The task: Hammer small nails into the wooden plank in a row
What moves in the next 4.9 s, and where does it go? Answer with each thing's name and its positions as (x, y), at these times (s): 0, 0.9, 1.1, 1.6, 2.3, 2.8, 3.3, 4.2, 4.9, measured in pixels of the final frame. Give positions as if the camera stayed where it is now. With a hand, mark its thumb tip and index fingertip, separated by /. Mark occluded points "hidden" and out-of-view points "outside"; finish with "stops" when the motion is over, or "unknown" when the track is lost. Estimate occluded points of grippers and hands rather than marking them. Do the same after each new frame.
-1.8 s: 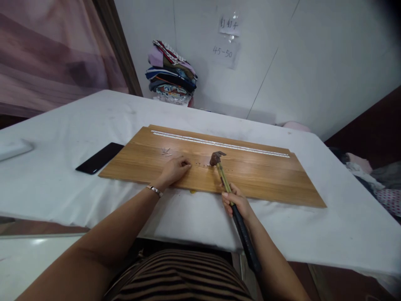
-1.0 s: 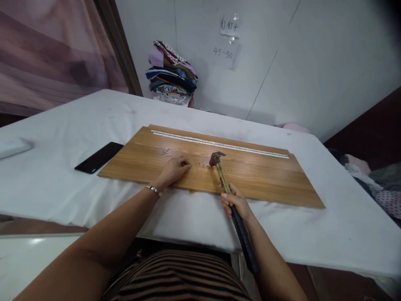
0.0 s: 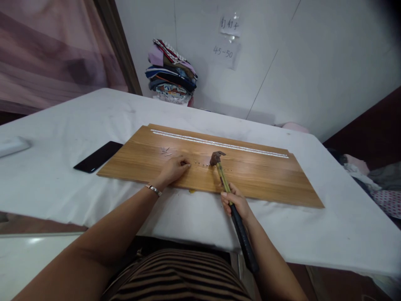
left hand: (189, 165)/(189, 166) (189, 165)/(189, 166) (189, 165)/(189, 166) (189, 165)/(188, 166) (207, 167)/(208, 165) (212, 165)/(212, 167) (213, 165)/(212, 166) (199, 171)/(200, 164) (200, 171)/(200, 164)

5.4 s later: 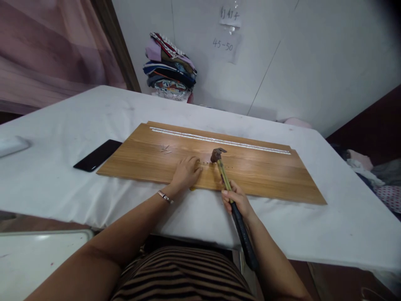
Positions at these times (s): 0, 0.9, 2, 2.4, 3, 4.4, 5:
claw hammer with yellow and black handle: (234, 205) (233, 206) (233, 206) (233, 206) (233, 206) (203, 166) (168, 180)
left hand: (200, 168)/(200, 162) (200, 169)/(200, 162) (199, 168)/(199, 158) (199, 168)/(199, 158) (199, 168)/(199, 159) (224, 133)/(222, 143) (191, 162)/(191, 167)
right hand: (223, 191)/(221, 184) (222, 191)/(220, 184) (221, 192)/(220, 185) (222, 191)/(221, 185) (222, 191)/(221, 184) (205, 163)/(207, 152) (166, 215)/(166, 214)

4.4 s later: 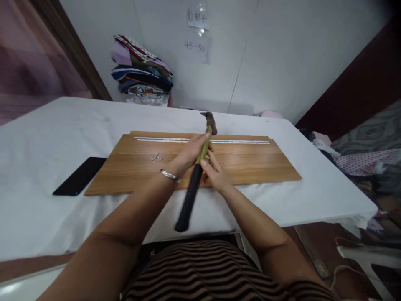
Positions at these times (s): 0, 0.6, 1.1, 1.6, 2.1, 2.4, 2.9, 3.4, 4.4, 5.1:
claw hammer with yellow and black handle: (199, 166) (168, 186) (175, 188) (174, 187) (172, 187) (173, 186) (173, 186) (172, 188) stops
left hand: (213, 134)/(212, 143) (187, 165)/(187, 170) (195, 168)/(195, 173) (197, 166)/(197, 170) stops
right hand: (200, 164)/(200, 153) (170, 219)/(170, 219) (170, 210)/(166, 212) stops

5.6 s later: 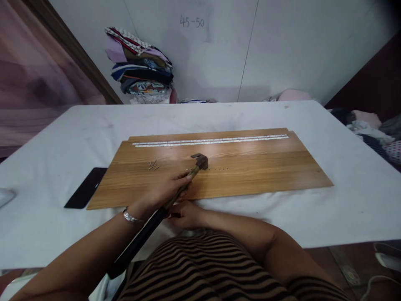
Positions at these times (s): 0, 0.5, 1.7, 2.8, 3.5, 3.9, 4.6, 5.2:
left hand: (195, 177)/(194, 178) (194, 176)/(194, 178) (194, 177)/(193, 179) (195, 177)/(196, 177) (195, 177)/(194, 180) (195, 178)/(194, 180) (194, 173)/(194, 174) (186, 172)/(188, 173)

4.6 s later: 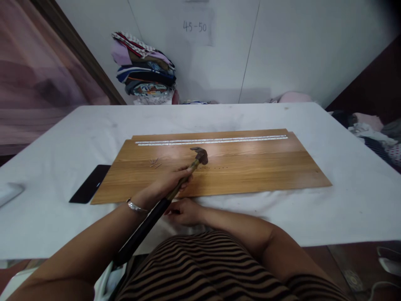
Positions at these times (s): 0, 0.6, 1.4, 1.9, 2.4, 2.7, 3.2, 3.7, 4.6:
claw hammer with yellow and black handle: (167, 199) (161, 202) (168, 204) (187, 172) (229, 173) (244, 172) (239, 197) (238, 200) (238, 200)
left hand: (193, 170)/(194, 172) (186, 170)/(188, 171) (195, 172)/(193, 172) (189, 131)/(188, 135) (214, 139)/(215, 146) (193, 170)/(193, 167) (192, 177)/(194, 170) (192, 177)/(194, 171) (189, 176)/(189, 167)
right hand: (168, 219)/(163, 219) (166, 219)/(163, 218) (169, 217)/(166, 218) (186, 172)/(177, 178) (215, 152)/(211, 148) (227, 152)/(220, 148) (219, 184)/(221, 178) (218, 187)/(218, 182) (220, 188)/(215, 179)

